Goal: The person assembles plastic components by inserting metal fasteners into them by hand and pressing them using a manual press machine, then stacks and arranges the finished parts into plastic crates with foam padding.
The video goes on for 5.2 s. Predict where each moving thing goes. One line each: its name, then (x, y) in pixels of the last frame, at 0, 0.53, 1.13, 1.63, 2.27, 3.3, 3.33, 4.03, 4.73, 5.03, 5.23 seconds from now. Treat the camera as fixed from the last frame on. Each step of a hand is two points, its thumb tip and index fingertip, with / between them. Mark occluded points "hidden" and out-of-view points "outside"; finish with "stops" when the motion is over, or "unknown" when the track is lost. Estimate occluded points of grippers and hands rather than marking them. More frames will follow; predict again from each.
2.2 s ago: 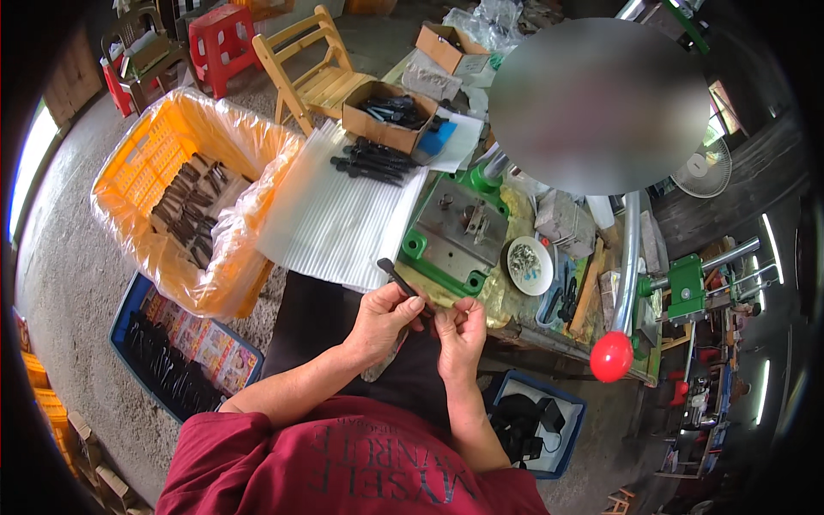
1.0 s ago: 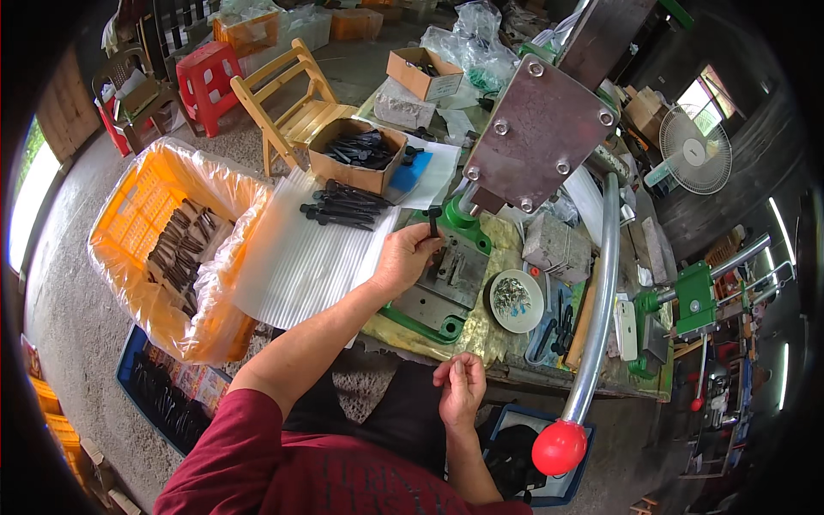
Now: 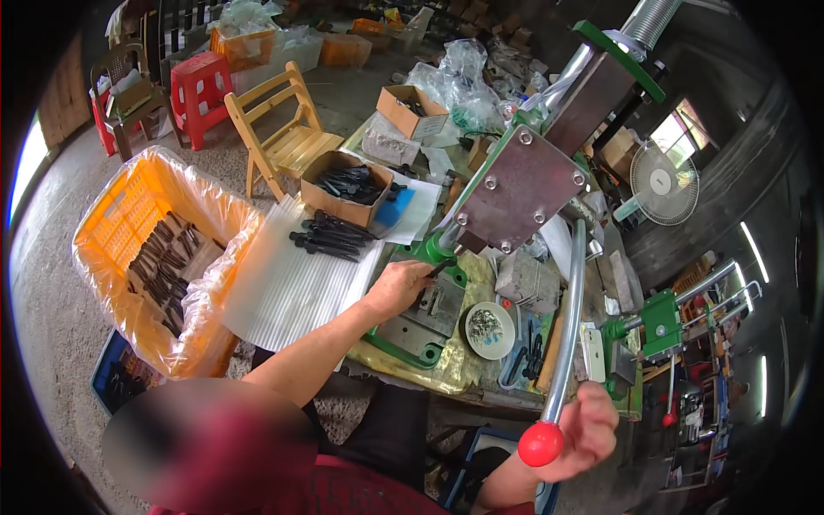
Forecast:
black plastic stick with round head: (435, 269) (443, 269) (444, 268) (444, 268) (443, 268) (442, 266) (442, 267) (387, 260) (335, 260) (320, 285) (312, 301)
steel press lever with red ball knob: (569, 328) (573, 335) (576, 331) (579, 328) (538, 315) hidden hidden (566, 333) stops
left hand: (433, 280)/(428, 275) (435, 279)/(435, 273) (436, 278)/(437, 271) (436, 280)/(434, 273) (433, 278)/(434, 269) (434, 276)/(431, 270) (435, 276)/(432, 270) (399, 271)/(400, 282) (350, 278)/(349, 282) (315, 293)/(311, 287) (306, 303)/(301, 299)
right hand: (588, 467)/(587, 424) (528, 501)/(524, 454) unknown

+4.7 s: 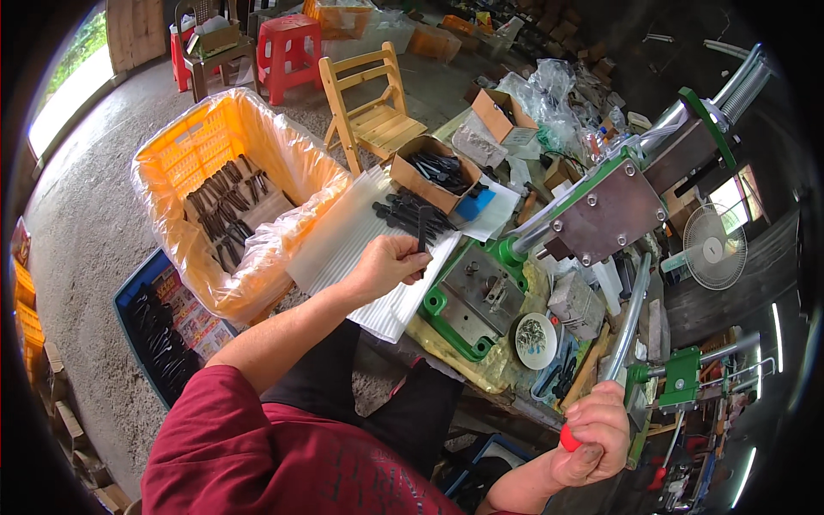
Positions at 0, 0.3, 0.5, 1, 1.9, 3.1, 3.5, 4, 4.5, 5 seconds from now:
black plastic stick with round head: (422, 236) (394, 257) (379, 271) stops
black plastic stick with round head: hidden hidden hidden hidden hidden (445, 337) (440, 341) (425, 343) (422, 343) (419, 349)
steel press lever with red ball knob: (627, 335) (631, 334) (631, 332) (635, 328) (631, 332) (631, 362) stops
left hand: (429, 257)/(424, 260) (384, 264)/(380, 257) (370, 272)/(366, 267) (402, 226)/(405, 218) (399, 221)/(403, 216) (455, 351)/(464, 341) (448, 352)/(450, 352) (433, 357)/(435, 358) (430, 357)/(428, 358) (425, 362)/(425, 365)
right hand: (592, 453)/(581, 430) (588, 457)/(593, 431) (591, 457)/(594, 432) (600, 466)/(603, 433) (602, 474)/(611, 434) (478, 351)/(462, 360) (524, 364)/(522, 363) (525, 353)/(525, 352) (515, 347)/(516, 342) (513, 345)/(515, 340)

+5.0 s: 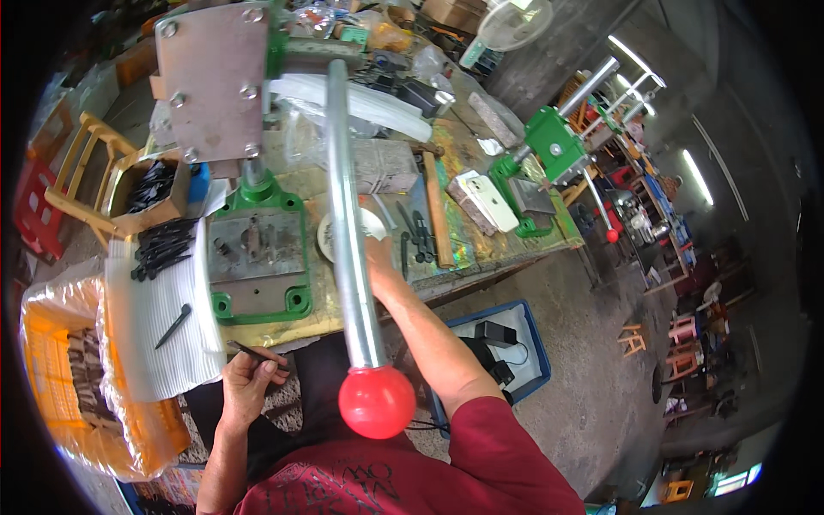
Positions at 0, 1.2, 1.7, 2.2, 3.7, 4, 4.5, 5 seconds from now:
black plastic stick with round head: (257, 357) (275, 368) (275, 367) (274, 368) (307, 324) (308, 333) (294, 334) (288, 338)
left hand: (273, 362)/(276, 363) (287, 373)/(289, 372) (288, 375)/(290, 374) (289, 374)/(290, 376) (303, 335)/(298, 320) (296, 343)/(295, 327) (289, 344)/(287, 333) (285, 350)/(276, 349)
right hand: (350, 255)/(349, 248) (378, 241)/(377, 237) (382, 235)/(380, 231) (381, 238)/(377, 233) (313, 318)/(317, 301) (308, 322)/(308, 306) (299, 331)/(297, 316) (300, 341)/(295, 330)

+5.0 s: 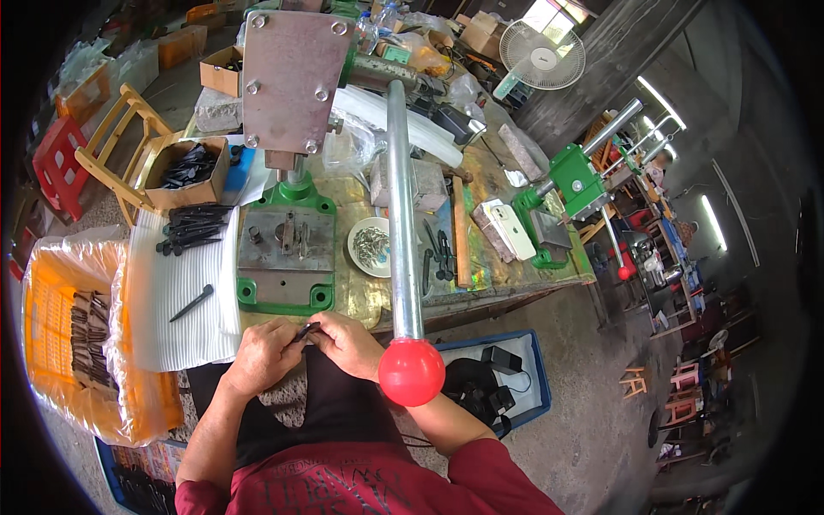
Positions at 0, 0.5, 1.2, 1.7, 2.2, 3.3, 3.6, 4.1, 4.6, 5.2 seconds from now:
black plastic stick with round head: (304, 332) (292, 332) (256, 319) (260, 323) (256, 324) (264, 216) (263, 216) (278, 211) (285, 209) (286, 203)
steel press lever with red ball knob: (403, 232) (403, 232) (403, 232) (403, 232) (403, 232) (403, 232) (403, 232) (403, 232) (297, 212) (375, 206)
left hand: (300, 343)/(291, 341) (300, 347)/(291, 342) (268, 320)/(277, 311) (275, 325)/(282, 317) (280, 326)/(284, 320) (278, 219)/(280, 216) (277, 220)/(279, 218) (287, 223)/(279, 221) (294, 221)/(288, 217) (297, 218)/(292, 213)

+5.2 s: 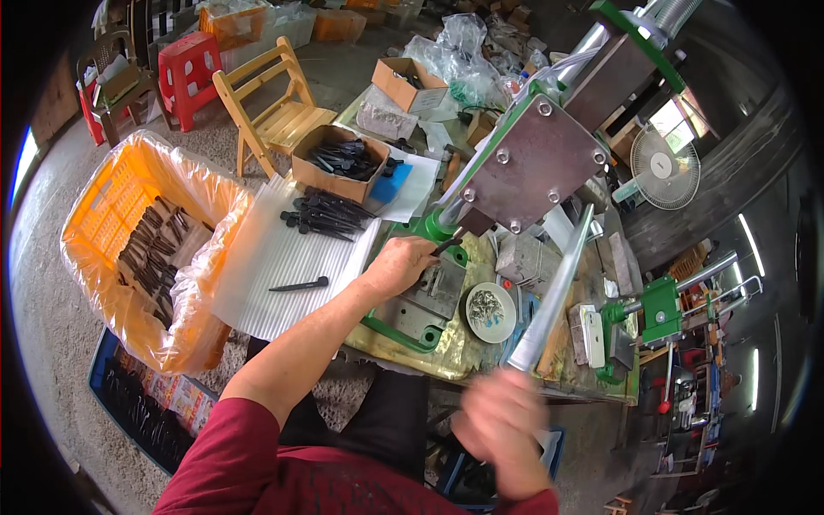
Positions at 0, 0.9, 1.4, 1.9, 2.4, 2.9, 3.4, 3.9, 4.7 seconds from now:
black plastic stick with round head: (443, 246) (406, 226) (345, 243) (309, 267) (299, 281) stops
black plastic stick with round head: hidden hidden hidden hidden hidden (329, 242) (385, 353) (391, 357) (381, 353)
steel press lever with red ball knob: (551, 303) (584, 319) stops
left hand: (438, 260)/(435, 253) (416, 243)/(413, 247) (359, 244)/(365, 247) (307, 276)/(306, 264) (315, 248)/(316, 239) (319, 246)/(323, 241) (369, 358)/(377, 341) (402, 370)/(410, 356) (389, 361)/(391, 360)
right hand: (461, 397)/(478, 401) (554, 480)/(552, 438) (510, 381)/(499, 375) (473, 375)/(463, 372) (465, 371)/(454, 369) (449, 371)/(440, 372) (415, 354)/(415, 351) (427, 360)/(415, 364) (491, 327)/(493, 326)

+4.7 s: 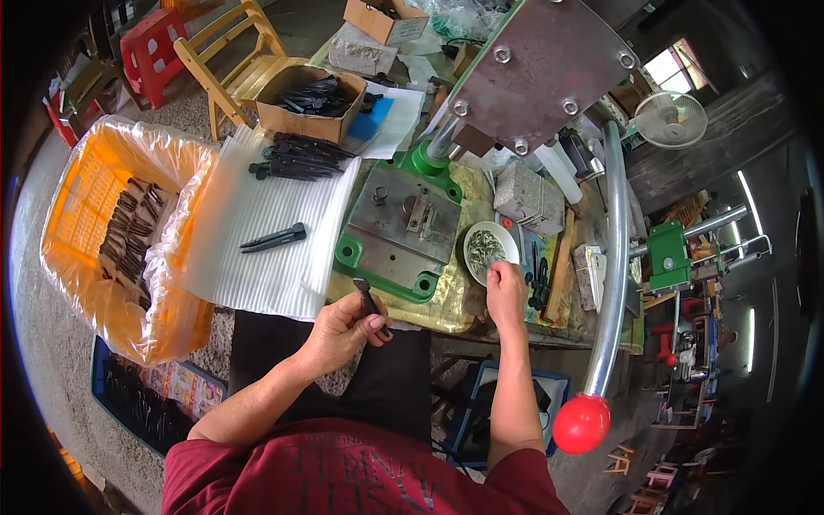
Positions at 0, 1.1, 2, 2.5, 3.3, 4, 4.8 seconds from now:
black plastic stick with round head: (372, 308) (374, 307) (366, 285) (366, 289) (358, 287) (360, 249) (400, 180)
left hand: (382, 317)/(384, 315) (383, 317)/(386, 315) (379, 301)/(388, 293) (381, 304)/(389, 303) (375, 297)/(382, 295) (378, 260)/(384, 256) (407, 189)/(409, 186)
right hand: (493, 268)/(495, 267) (495, 267)/(501, 262) (412, 322)/(423, 301) (405, 322)/(417, 303) (408, 310)/(420, 295) (424, 302)/(434, 290) (438, 321)/(447, 312)

